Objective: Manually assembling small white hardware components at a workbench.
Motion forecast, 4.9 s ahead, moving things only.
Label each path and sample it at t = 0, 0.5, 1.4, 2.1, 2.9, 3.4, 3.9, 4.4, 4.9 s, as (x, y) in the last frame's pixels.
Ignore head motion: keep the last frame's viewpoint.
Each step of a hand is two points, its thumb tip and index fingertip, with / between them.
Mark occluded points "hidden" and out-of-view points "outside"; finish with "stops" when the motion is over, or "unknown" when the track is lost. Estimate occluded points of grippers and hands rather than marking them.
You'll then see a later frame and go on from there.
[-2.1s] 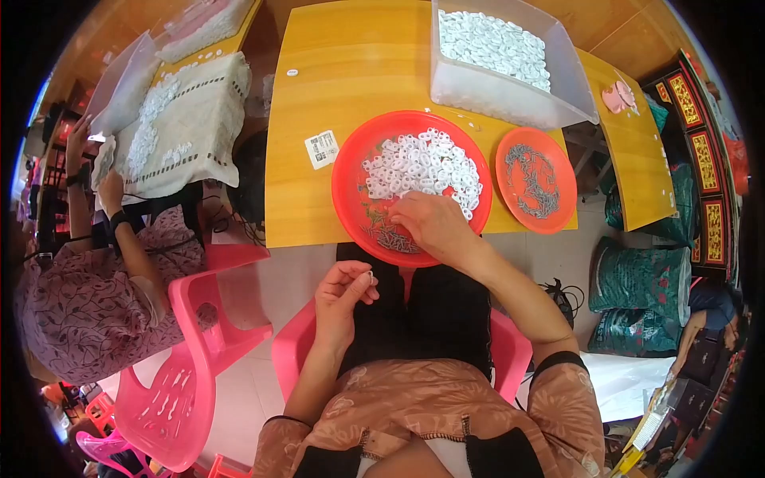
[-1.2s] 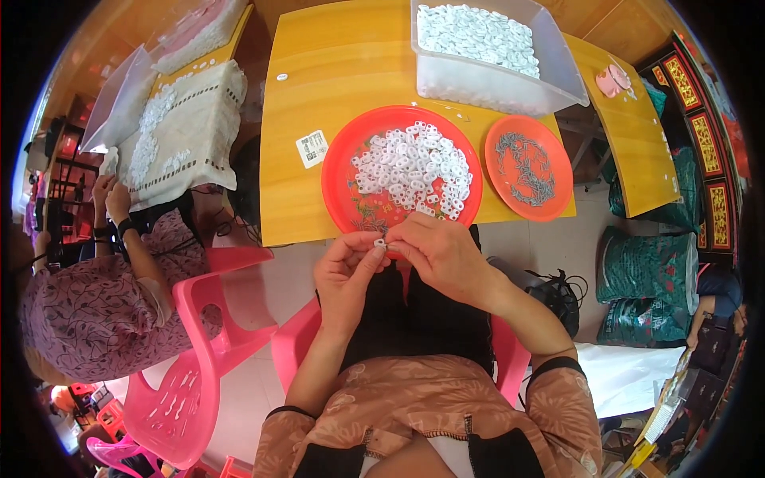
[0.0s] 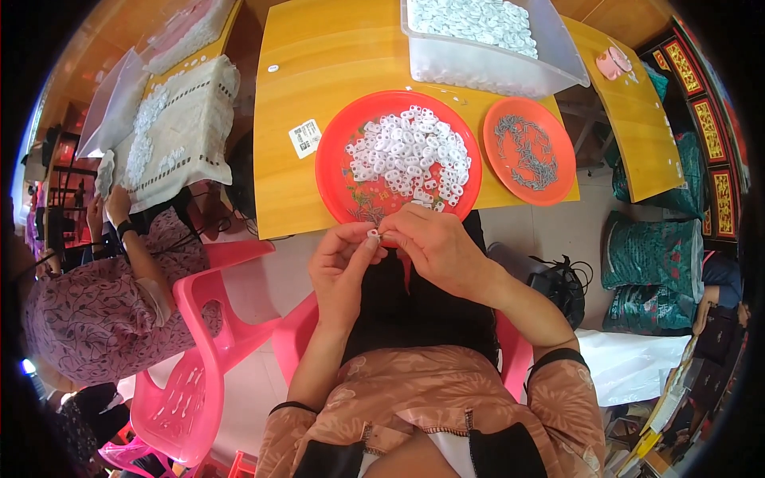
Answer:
small white plastic insert: (373, 234) (381, 237) (389, 240) (379, 234) (391, 226) (389, 226) (395, 236) (395, 246) (395, 243)
white plastic two-hole shell: hidden hidden hidden hidden (407, 210) (404, 216) (405, 229) (400, 238) (398, 236)
left hand: (373, 239)/(372, 226) (382, 241)/(380, 229) (388, 245)/(387, 234) (380, 239)/(378, 229) (391, 231)/(391, 219) (391, 230)/(387, 219) (394, 239)/(388, 228) (405, 257)/(411, 223) (407, 256)/(409, 227)
right hand: (398, 237)/(394, 227) (401, 235)/(402, 229) (408, 242)/(406, 237) (425, 154)/(436, 151) (423, 213)/(418, 216) (420, 218)/(413, 223) (420, 236)/(415, 234) (417, 245)/(412, 244) (412, 241)/(411, 252)

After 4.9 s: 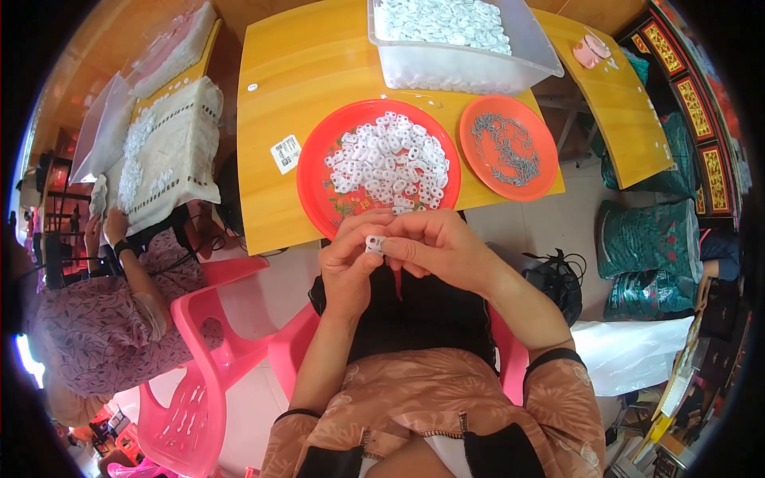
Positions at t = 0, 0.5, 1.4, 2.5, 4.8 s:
small white plastic insert: (373, 249) (376, 243) (376, 266) (380, 255) hidden
white plastic two-hole shell: (375, 241) (376, 237) (376, 261) (380, 253) hidden
left hand: (385, 261)/(387, 232) (376, 246)/(386, 222) (362, 265)/(388, 239) (385, 258)/(389, 237) (365, 260)/(370, 254)
right hand: (389, 245)/(390, 256) (384, 253)/(391, 251) (381, 271)/(401, 262) (399, 248)/(389, 264) (420, 200)/(423, 198)

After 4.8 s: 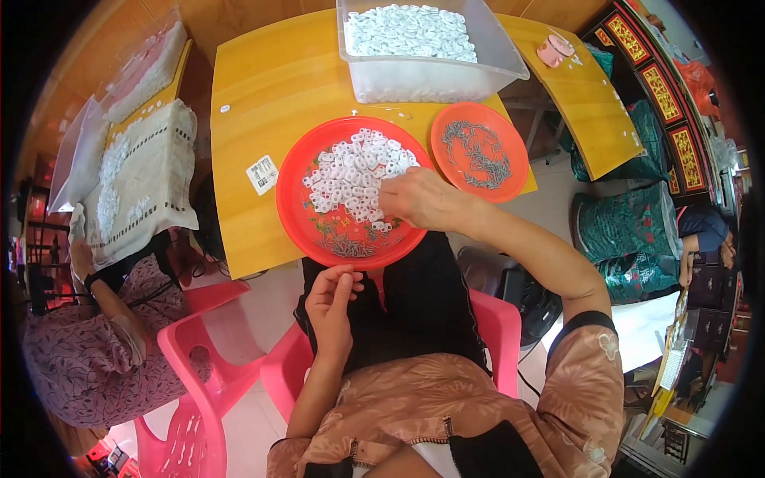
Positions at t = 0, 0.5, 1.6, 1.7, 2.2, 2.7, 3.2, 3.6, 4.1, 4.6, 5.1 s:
small white plastic insert: hidden hidden hidden (366, 233) (361, 276) (359, 288) (357, 299) (360, 300) (359, 307) (364, 306) (356, 302)
left hand: (349, 276)/(354, 269) (344, 276)/(347, 267) (378, 218)/(371, 213) (369, 235)/(365, 230) (353, 280)/(346, 265) (360, 291)/(347, 272) (360, 305)/(345, 279) (362, 306)/(350, 281) (363, 313)/(345, 285) (367, 310)/(355, 291) (360, 307)/(341, 285)
right hand: (398, 212)/(401, 210) (395, 214)/(398, 213) (417, 208)/(411, 198) (416, 236)/(410, 225) (402, 301)/(395, 289) (396, 302)/(388, 296) (391, 310)/(384, 303) (390, 309)/(384, 299) (384, 307)/(397, 295) (387, 304)/(407, 304) (389, 302)/(395, 286)

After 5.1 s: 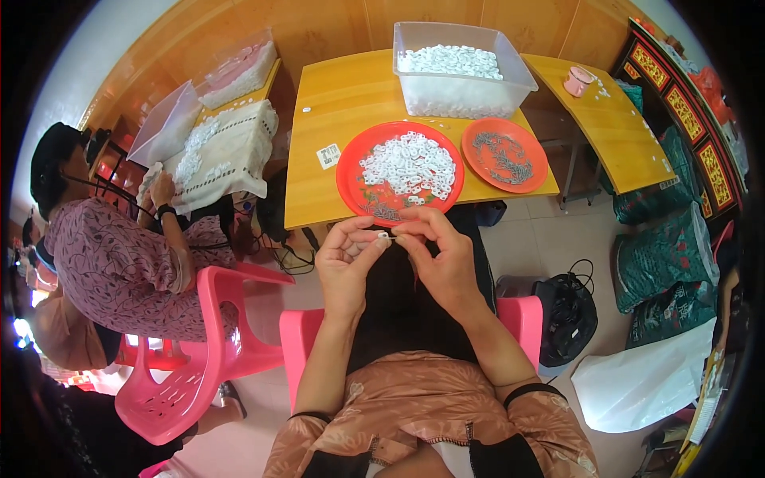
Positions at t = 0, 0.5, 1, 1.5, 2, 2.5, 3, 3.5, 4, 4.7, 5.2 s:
small white plastic insert: (382, 235) (394, 235) (408, 240) (370, 236) (360, 232) (358, 234) (359, 238) (365, 241) (368, 259) (369, 270) (364, 261)
white plastic two-hole shell: hidden hidden hidden hidden hidden (375, 211) (371, 228) (372, 232) (372, 251) (371, 265) (366, 256)
tiny metal spring: (391, 237) (386, 236) (381, 236) (377, 235) (367, 229) (364, 229) hidden hidden hidden hidden hidden
left hand: (385, 241)/(373, 219) (397, 241)/(395, 226) (404, 246)/(406, 233) (375, 240)/(374, 231) (362, 236)/(362, 228) (357, 236)/(359, 227) (361, 240)/(359, 231) (367, 244)/(364, 236) (376, 261)/(379, 238) (372, 277)/(386, 253) (364, 262)/(378, 242)
right hand: (408, 235)/(415, 220) (415, 234)/(415, 233) (419, 237)/(417, 237) (398, 181)/(397, 177) (384, 177)/(384, 176) (384, 210)/(374, 200) (387, 227)/(380, 215) (384, 236)/(379, 223) (388, 254)/(393, 242) (391, 264)/(410, 250) (386, 257)/(394, 252)

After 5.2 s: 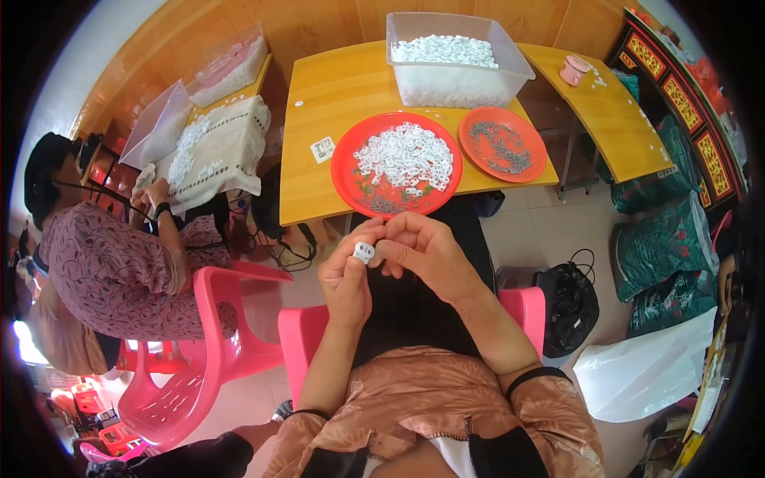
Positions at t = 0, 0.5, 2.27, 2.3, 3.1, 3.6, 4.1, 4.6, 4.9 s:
small white plastic insert: (362, 255) (367, 250) (364, 236) (363, 235) (365, 226) hidden hidden hidden hidden
white plastic two-hole shell: (365, 250) (369, 246) (364, 233) (363, 232) (365, 225) hidden hidden hidden hidden
left hand: (362, 256)/(376, 235) (362, 252)/(378, 230) (358, 237)/(369, 218) (356, 235)/(369, 217) (362, 232)/(368, 213) (308, 221)/(319, 210) (300, 223)/(313, 215) stops
right hand: (385, 250)/(393, 245) (380, 257)/(382, 261) (389, 227)/(377, 249) (388, 227)/(377, 249) (382, 221)/(379, 243) (444, 85)/(432, 99) outside unknown

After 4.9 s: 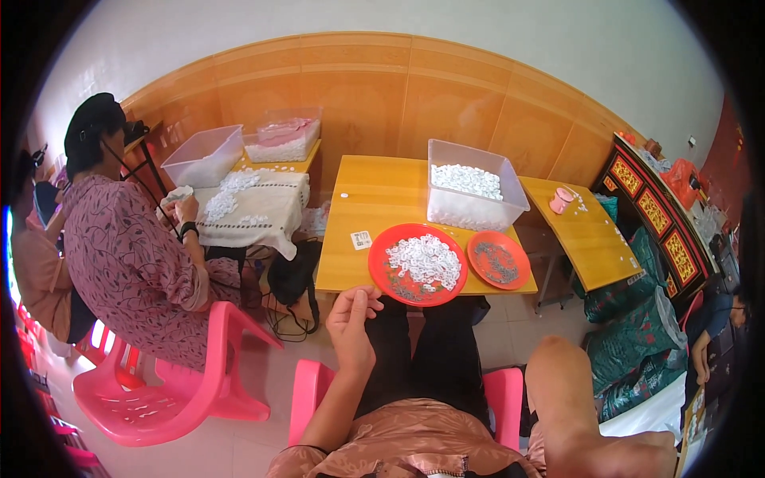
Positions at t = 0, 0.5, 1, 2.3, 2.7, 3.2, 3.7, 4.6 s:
left hand: (360, 293)/(371, 290) (304, 279)/(311, 276) (303, 289)/(306, 286) (319, 289)/(323, 290) (318, 287)/(322, 288) (320, 286)/(323, 286) (394, 267)/(385, 264) (402, 287)/(403, 281)

